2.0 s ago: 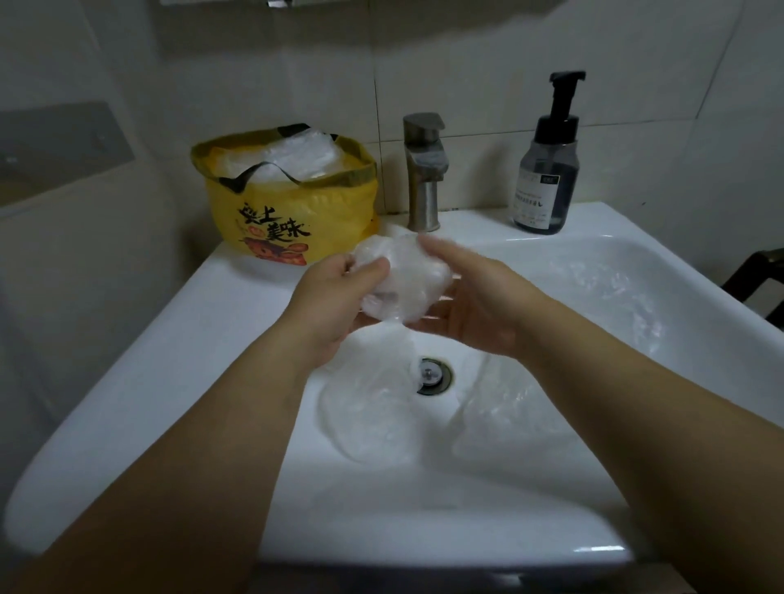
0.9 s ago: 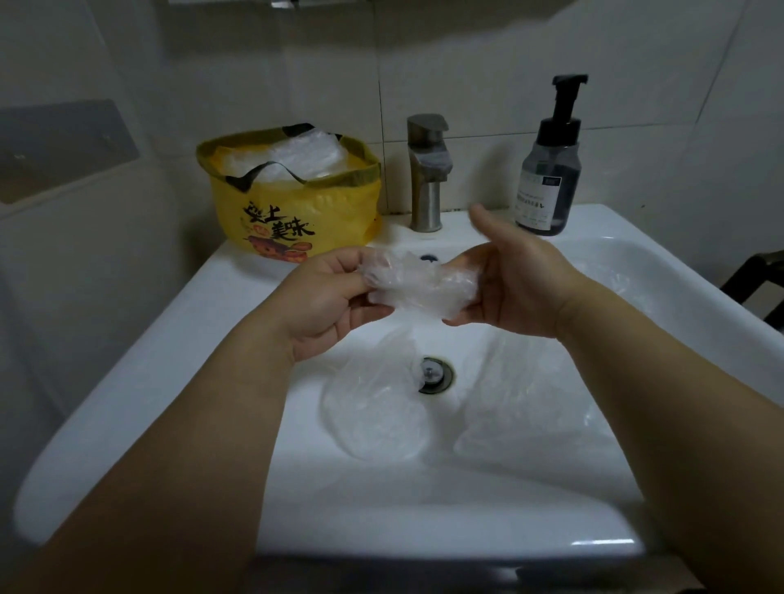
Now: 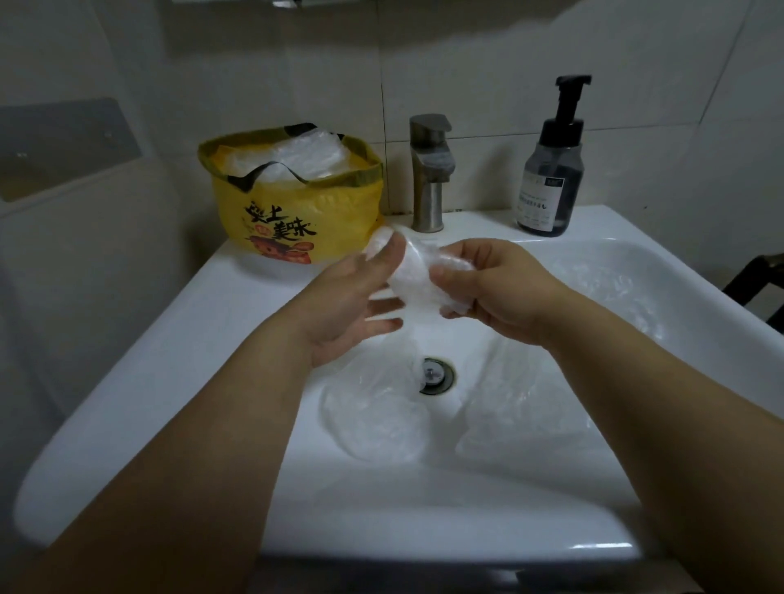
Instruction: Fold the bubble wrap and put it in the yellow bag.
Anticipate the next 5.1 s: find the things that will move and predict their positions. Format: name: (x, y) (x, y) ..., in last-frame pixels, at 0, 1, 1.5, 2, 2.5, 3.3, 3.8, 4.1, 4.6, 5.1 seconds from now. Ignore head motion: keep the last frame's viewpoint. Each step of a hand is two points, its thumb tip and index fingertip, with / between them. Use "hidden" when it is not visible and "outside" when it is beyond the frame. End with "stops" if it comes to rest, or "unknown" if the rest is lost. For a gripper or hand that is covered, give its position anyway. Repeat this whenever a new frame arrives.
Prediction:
clear bubble wrap piece: (416, 269) (381, 266) (391, 258) (419, 273) (413, 270) (397, 249) (378, 262) (390, 256) (411, 253) (416, 261)
left hand: (403, 244)/(413, 256) (371, 213)/(403, 227) (375, 218)/(402, 233) (387, 271)/(397, 257) (392, 252)/(390, 262) (378, 228)/(378, 231) (371, 212)/(416, 227) (374, 223)/(380, 237) (380, 251)/(391, 257) (382, 238)/(383, 256)
right hand: (427, 274)/(420, 267) (397, 281)/(399, 301) (404, 273)/(402, 266) (441, 268)/(438, 258) (436, 273)/(430, 275) (425, 273)/(421, 293) (399, 279)/(397, 301) (417, 259)/(408, 272) (444, 255)/(434, 250) (440, 246)/(438, 258)

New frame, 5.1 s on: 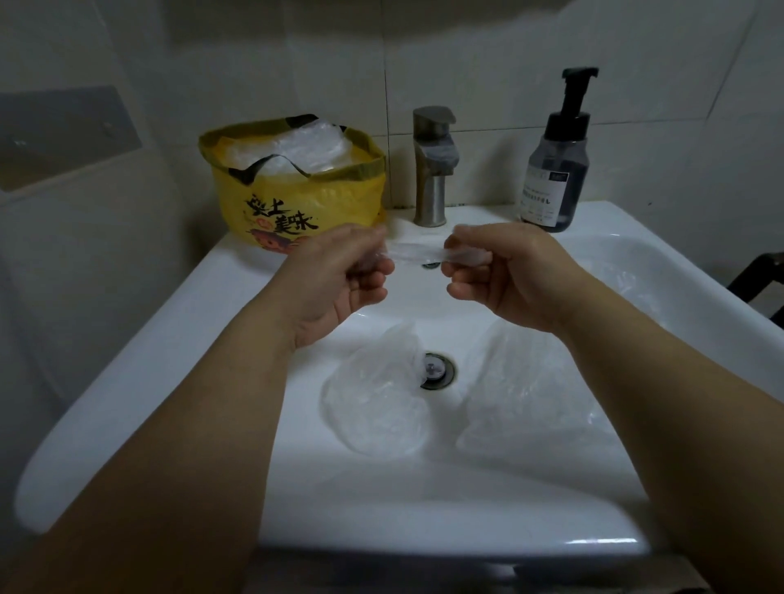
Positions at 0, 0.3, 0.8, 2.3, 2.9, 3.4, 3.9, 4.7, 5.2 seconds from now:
clear bubble wrap piece: (420, 254) (402, 256) (357, 245) (311, 178) (305, 134) stops
clear bubble wrap piece: (377, 394) (377, 394) (377, 394) (377, 394) (377, 394) (377, 394) (377, 394) (379, 387) (428, 301)
yellow printed bag: (298, 196) (298, 196) (298, 196) (314, 216) (303, 193) (297, 203) (305, 189) (309, 195) (309, 195)
left hand: (384, 231)/(385, 249) (385, 251)/(387, 236) (405, 232)/(442, 253) (271, 176)/(278, 187) (268, 110)/(290, 113) (301, 230)/(302, 201) (317, 224)/(328, 177) (401, 365)/(376, 319) (415, 272)/(425, 268)
right hand: (443, 240)/(441, 252) (434, 271)/(424, 267) (396, 274)/(394, 287) (336, 170)/(342, 180) (361, 126)/(355, 138) (356, 190)/(352, 146) (376, 163)/(356, 133) (416, 272)/(407, 256) (436, 263)/(426, 277)

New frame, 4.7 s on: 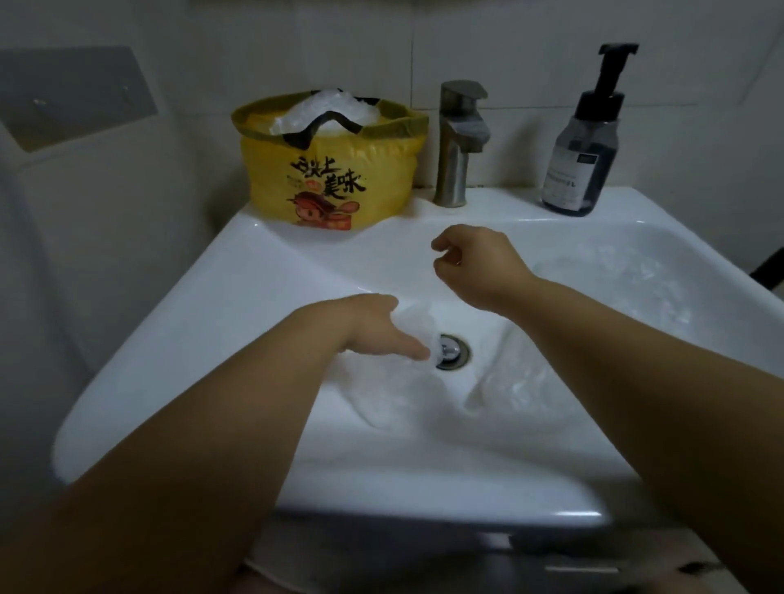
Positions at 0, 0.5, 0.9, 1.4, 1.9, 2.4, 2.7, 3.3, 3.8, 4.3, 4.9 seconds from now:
clear bubble wrap piece: (394, 367) (447, 283) (425, 265) (425, 283) (422, 276) (427, 261) (429, 244) (429, 254) (443, 235) (450, 246) (468, 205)
left hand: (423, 346)/(395, 300) (442, 252)/(454, 248) (410, 262)/(414, 242) (406, 200)/(445, 221) (378, 203)/(389, 223) (390, 216)/(384, 214) (371, 207)/(369, 175) (396, 248)/(390, 202) (382, 208)/(386, 209) (452, 306)/(440, 286) (458, 261)/(466, 262)
right hand: (441, 252)/(431, 237) (465, 243)/(451, 258) (465, 215)/(461, 201) (447, 221)/(416, 252) (474, 203)/(464, 208) (473, 229)/(488, 197) (497, 202)/(489, 179) (470, 255)/(467, 208) (498, 200)/(492, 195) (486, 199)/(495, 177) (429, 221)/(410, 234)

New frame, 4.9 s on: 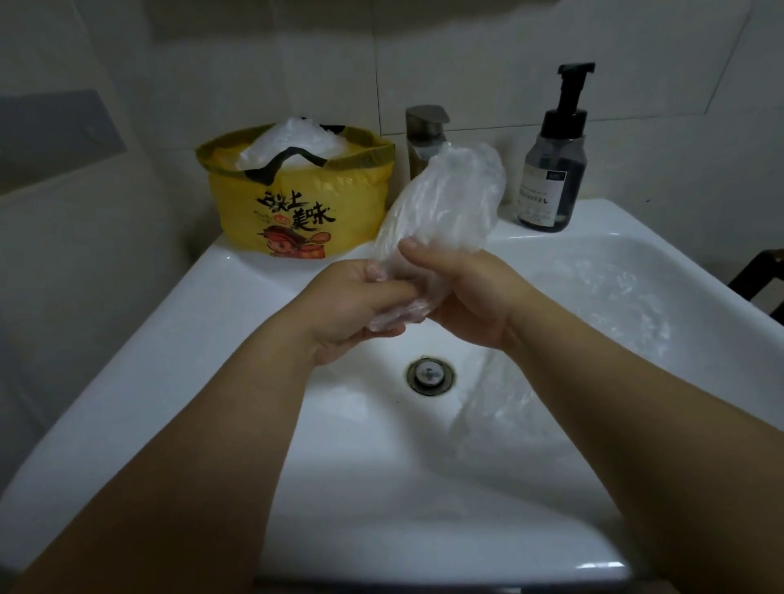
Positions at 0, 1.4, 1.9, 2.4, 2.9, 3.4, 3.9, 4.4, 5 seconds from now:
clear bubble wrap piece: (439, 227) (374, 278) (386, 260) (415, 262) (397, 279) (412, 258) (410, 264) (403, 262) (403, 259)
left hand: (424, 287)/(433, 288) (375, 269)/(389, 269) (387, 278)/(395, 256) (401, 286)/(417, 272) (377, 241)/(393, 244) (381, 268)/(395, 256) (369, 242)/(388, 260) (384, 269)/(386, 254) (392, 273)/(396, 244)
right hand: (390, 250)/(376, 262) (414, 255)/(411, 194) (386, 266)/(404, 295) (401, 263)/(404, 257) (384, 282)/(379, 280) (431, 261)/(410, 236) (440, 204)/(420, 246) (422, 267)/(419, 250) (420, 273)/(413, 239)

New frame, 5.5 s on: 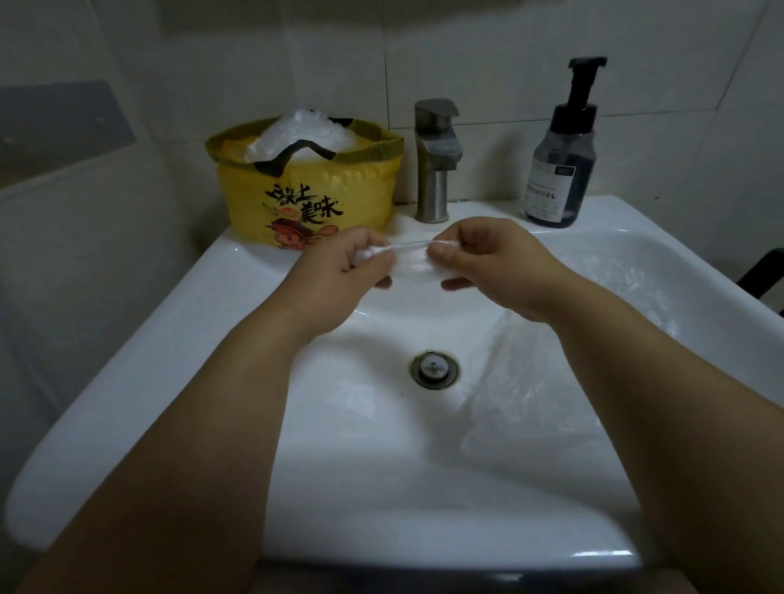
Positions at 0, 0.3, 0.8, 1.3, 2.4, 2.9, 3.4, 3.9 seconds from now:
clear bubble wrap piece: (410, 261) (413, 267) (407, 259) (400, 268) (414, 250) (397, 255) (347, 237) (364, 254)
left hand: (394, 250)/(399, 253) (390, 259)/(395, 252) (384, 259)/(389, 260) (393, 262)/(398, 265) (388, 253)/(401, 236) (392, 256)/(399, 232) (401, 221)/(443, 248) (340, 187)/(374, 222)
right hand: (427, 245)/(428, 255) (430, 255)/(430, 264) (429, 266)/(404, 218) (410, 262)/(402, 266) (451, 245)/(432, 234) (419, 277)/(416, 271) (384, 274)/(378, 278) (383, 276)/(384, 285)

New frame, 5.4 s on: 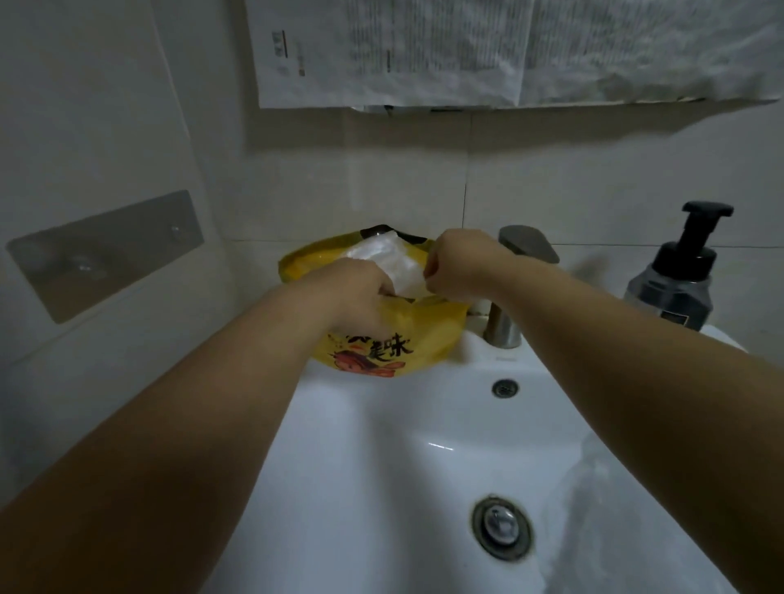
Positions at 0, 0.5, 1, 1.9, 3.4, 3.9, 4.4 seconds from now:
clear bubble wrap piece: (408, 277) (423, 266) stops
yellow printed bag: (382, 321) (383, 322) (384, 337) stops
clear bubble wrap piece: (619, 527) (619, 527) (619, 527) (482, 423) (544, 407) (534, 391) (490, 365)
left hand: (390, 331)/(396, 297) (391, 293)/(389, 280) (526, 392)/(520, 372) (456, 390)/(458, 394) (602, 463)/(557, 477) (574, 458)/(550, 473) (469, 372)/(480, 389)
right hand: (434, 275)/(433, 274) (455, 243)/(455, 254) (580, 410)/(568, 394) (544, 467)/(538, 418) (628, 379)/(565, 422) (637, 377)/(545, 411) (576, 415)/(607, 432)

